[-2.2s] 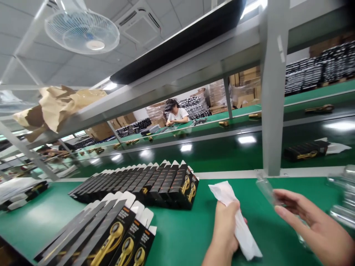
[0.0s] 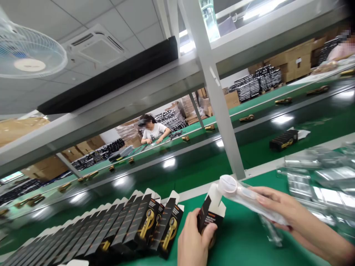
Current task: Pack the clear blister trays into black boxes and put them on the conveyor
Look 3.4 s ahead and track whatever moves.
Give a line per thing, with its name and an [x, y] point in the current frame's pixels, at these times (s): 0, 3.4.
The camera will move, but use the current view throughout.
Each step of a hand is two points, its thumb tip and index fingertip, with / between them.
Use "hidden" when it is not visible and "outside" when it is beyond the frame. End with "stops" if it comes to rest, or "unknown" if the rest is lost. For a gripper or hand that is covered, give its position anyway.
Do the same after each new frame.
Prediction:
black product box with gold print: [211, 216] [213, 170]
small clear plastic accessory bag: [272, 231] [245, 234]
left hand: [212, 224]/[205, 210] [237, 228]/[229, 208]
right hand: [253, 195]/[244, 192] [237, 214]/[228, 213]

